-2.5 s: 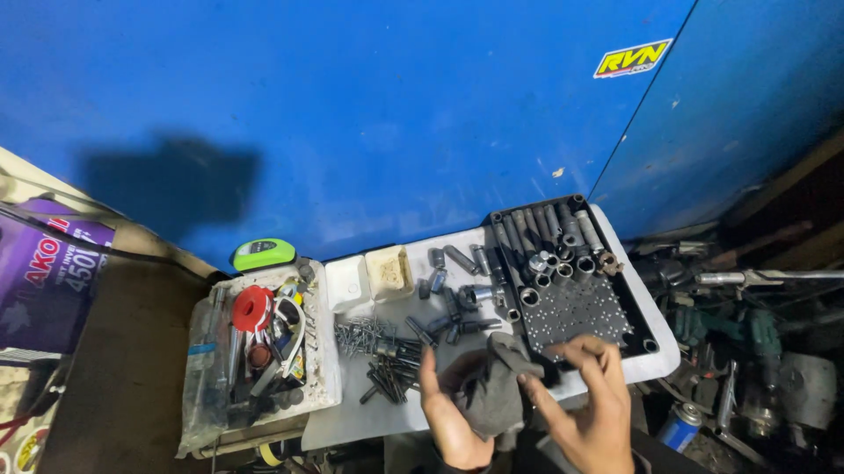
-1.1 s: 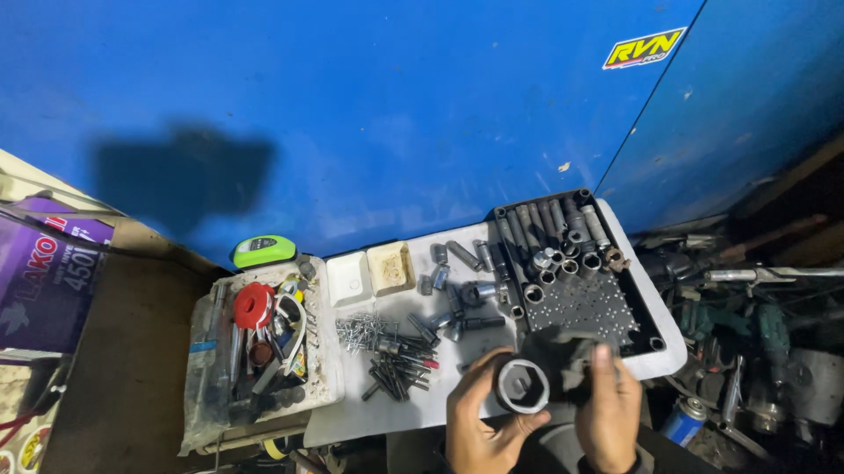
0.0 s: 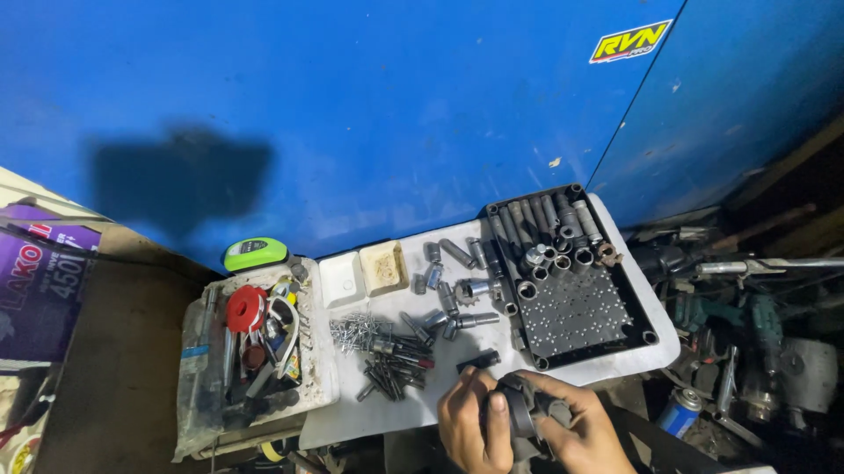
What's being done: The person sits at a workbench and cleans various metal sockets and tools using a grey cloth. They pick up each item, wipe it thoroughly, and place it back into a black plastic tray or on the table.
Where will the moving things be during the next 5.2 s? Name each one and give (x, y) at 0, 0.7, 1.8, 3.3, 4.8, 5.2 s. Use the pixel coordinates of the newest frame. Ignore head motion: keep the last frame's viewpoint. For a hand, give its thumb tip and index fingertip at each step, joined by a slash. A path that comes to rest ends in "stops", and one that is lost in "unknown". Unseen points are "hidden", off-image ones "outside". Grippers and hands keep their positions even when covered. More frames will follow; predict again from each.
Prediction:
grey cloth: (543, 415) (510, 414) (521, 435) (506, 404) (519, 408) (510, 394)
large black hex socket: (514, 412) (485, 406) hidden hidden (465, 377) (475, 380)
left hand: (502, 399)/(486, 378) (506, 407)/(486, 383) (512, 418)/(522, 387) (476, 384)/(496, 380) (462, 408)/(465, 379) (481, 400)/(472, 363)
right hand: (536, 423)/(520, 382) (507, 418)/(493, 378) (524, 456)/(518, 434) (511, 422)/(511, 425) (528, 391)/(520, 364) (494, 410)/(505, 368)

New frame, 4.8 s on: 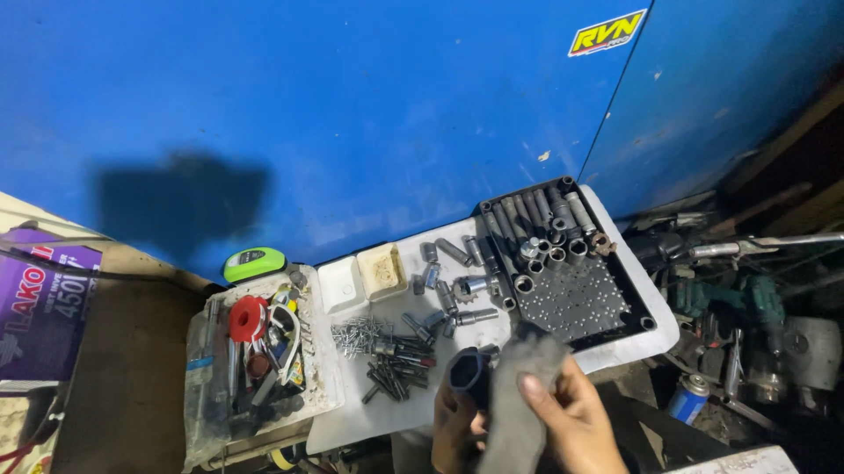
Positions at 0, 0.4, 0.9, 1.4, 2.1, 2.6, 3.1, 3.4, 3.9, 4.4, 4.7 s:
grey cloth: (520, 402) (509, 387) (531, 405) (529, 425) (506, 418) (508, 419) (490, 400) (481, 398) (478, 399) (520, 390) (560, 367)
large black hex socket: (468, 374) (477, 376) (505, 389) (508, 378) (477, 375) (496, 372) (564, 307) (564, 285) (556, 282) stops
left hand: (465, 404)/(469, 376) (482, 395)/(473, 359) (516, 389)/(503, 370) (519, 389)/(503, 353) (442, 379)/(465, 361) (520, 423)/(510, 372) (492, 404)/(482, 379) (478, 406)/(472, 384) (477, 401)/(467, 382) (506, 406)/(502, 378) (499, 409)/(504, 391)
right hand: (528, 384)/(520, 359) (494, 404)/(504, 362) (525, 406)/(519, 376) (530, 355)/(522, 346) (484, 415)/(482, 392) (505, 396)/(510, 388) (561, 330)/(567, 317) (561, 306)/(567, 293) (554, 306)/(559, 285) (513, 413)/(512, 385) (566, 389)/(566, 362)

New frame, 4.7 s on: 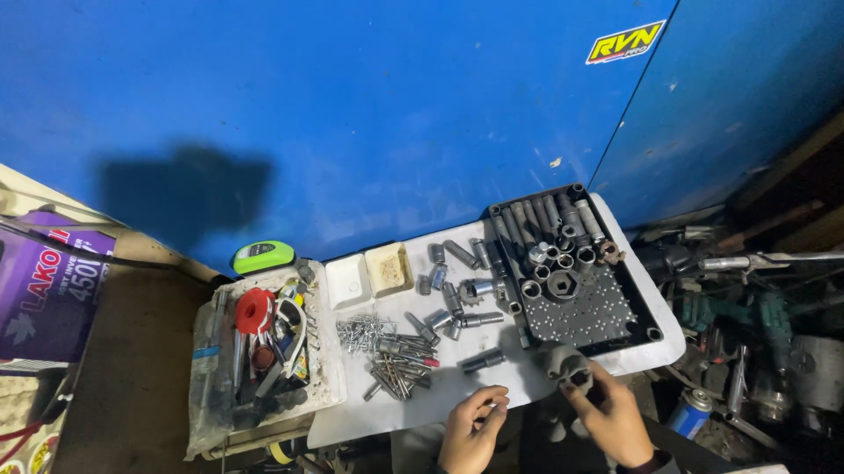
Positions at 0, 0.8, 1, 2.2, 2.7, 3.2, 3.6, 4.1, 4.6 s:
grey cloth: (564, 373) (527, 394) (527, 394) (561, 377) (532, 384) (549, 393) (543, 378) (545, 396) (570, 429)
short steel socket: (439, 320) (439, 320) (439, 320) (440, 322) (478, 348) (530, 383) (520, 386) hidden hidden
left hand: (502, 414)/(507, 395) (506, 410)/(504, 400) (506, 408)/(503, 396) (473, 354)/(472, 329) (508, 401)/(523, 370) (535, 398)/(529, 376) (530, 397)/(523, 371) (537, 417)/(537, 404) (567, 416)/(566, 391)
right hand: (570, 395)/(570, 368) (545, 420)/(539, 378) (541, 417)/(538, 379) (557, 392)/(568, 350) (523, 404)/(529, 367) (544, 386)/(548, 373) (555, 389)/(545, 379) (541, 417)/(527, 376) (573, 389)/(559, 378)

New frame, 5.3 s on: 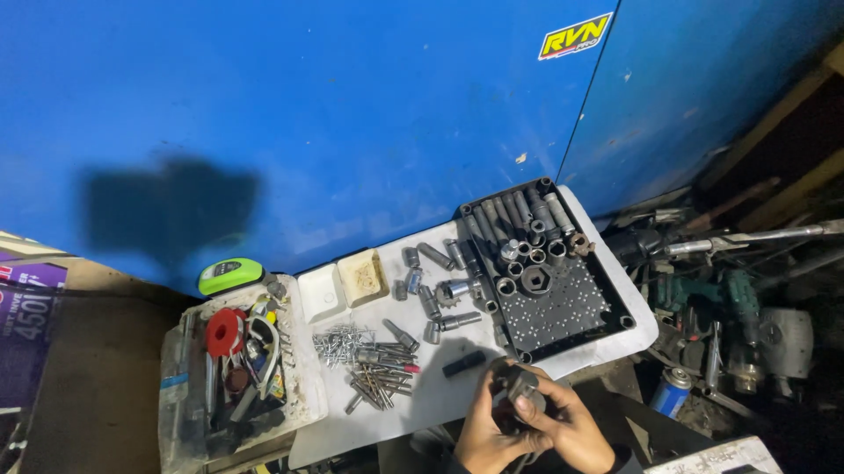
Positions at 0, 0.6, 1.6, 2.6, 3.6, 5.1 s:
grey cloth: (514, 402) (465, 396) (461, 402) (478, 404) (559, 392) (521, 439)
short steel socket: (524, 388) (539, 343) (524, 343) (516, 342) stops
dark deep socket: (464, 363) (464, 363) (464, 363) (464, 363) (466, 363) (494, 415)
left hand: (551, 444)/(517, 363) (461, 393)/(452, 366) (459, 401)/(455, 375) (473, 402)/(465, 375) (465, 377)/(458, 364) (510, 425)/(499, 409)
right hand: (518, 405)/(506, 384) (537, 362)/(538, 332) (531, 345)/(523, 334) (508, 358)/(515, 338) (604, 363)/(582, 360) (523, 388)/(513, 412)

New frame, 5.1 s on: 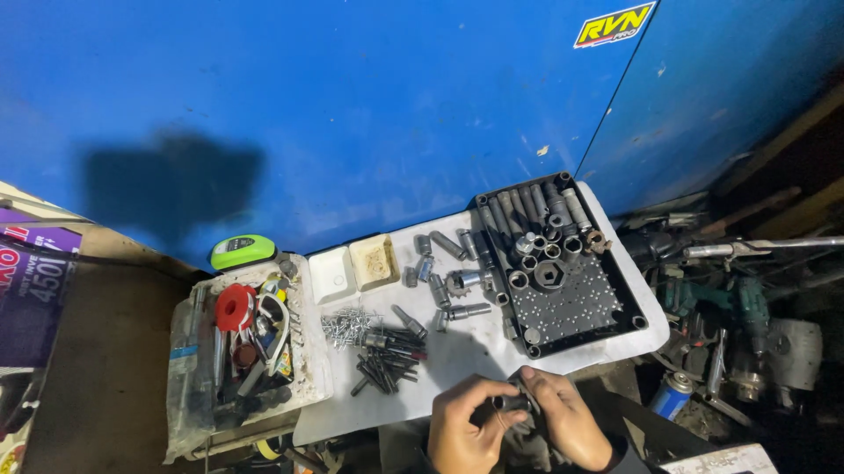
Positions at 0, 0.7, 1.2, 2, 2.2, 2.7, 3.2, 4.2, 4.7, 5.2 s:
grey cloth: (527, 428) (523, 367) (509, 415) (523, 400) (531, 391) (518, 407) (542, 401) (514, 427) (477, 401) (479, 402)
dark deep socket: (509, 402) (471, 392) (476, 400) (484, 414) (484, 415) (494, 408) (471, 385) (540, 374) (557, 349) (547, 340)
left hand: (523, 413)/(513, 396) (447, 371)/(488, 373) (485, 407)/(477, 346) (437, 380)/(505, 381) (437, 381)/(494, 367) (464, 383)/(510, 385) (443, 369)/(473, 363) (540, 440)/(526, 398) (496, 404)/(489, 395) (497, 405)/(489, 397)
right hand: (533, 378)/(521, 401) (559, 405)/(538, 374) (491, 419)/(496, 400) (522, 404)/(514, 384) (532, 405)/(524, 388) (516, 417)/(511, 399) (527, 414)/(520, 390) (526, 396)/(523, 385) (550, 362)/(553, 340) (546, 358)/(551, 336)

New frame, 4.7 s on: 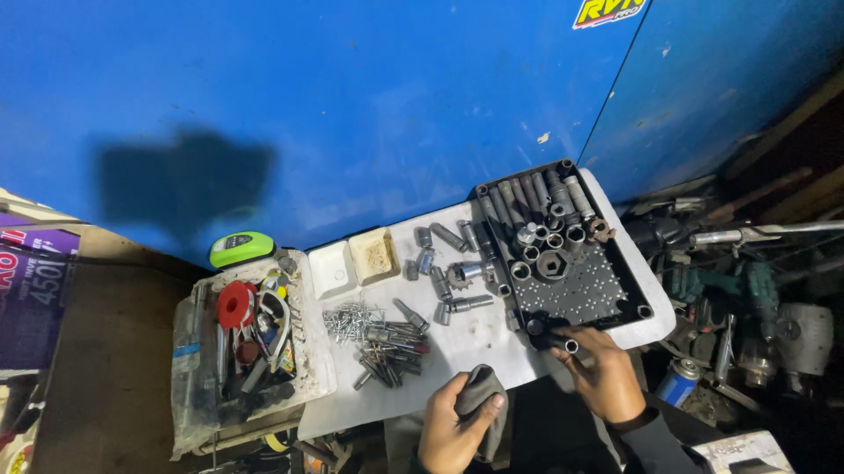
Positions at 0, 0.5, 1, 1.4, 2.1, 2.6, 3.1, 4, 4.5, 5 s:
grey cloth: (481, 398) (483, 400) (489, 398) (528, 392) (559, 374) (541, 333) (535, 405) (533, 345) (501, 379) (521, 401)
wide chrome socket: (470, 270) (470, 270) (470, 270) (470, 270) (469, 276) (512, 362) (506, 373) (477, 382) (475, 403) (484, 409)
left hand: (501, 401)/(493, 391) (502, 402)/(493, 394) (499, 391)/(496, 390) (514, 340)/(519, 332) (470, 286)/(465, 269) (510, 367)/(509, 341) (522, 386)/(518, 352) (507, 385)/(488, 360) (501, 403)/(491, 371) (512, 408)/(484, 377)
right hand: (556, 357)/(559, 335) (552, 353)/(557, 330) (557, 365)/(567, 363) (543, 393)/(556, 395) (570, 396)/(576, 388) (514, 398)/(522, 392) (522, 387)/(512, 364) (548, 381)/(532, 357) (502, 411)/(502, 377) (499, 412)/(491, 414)

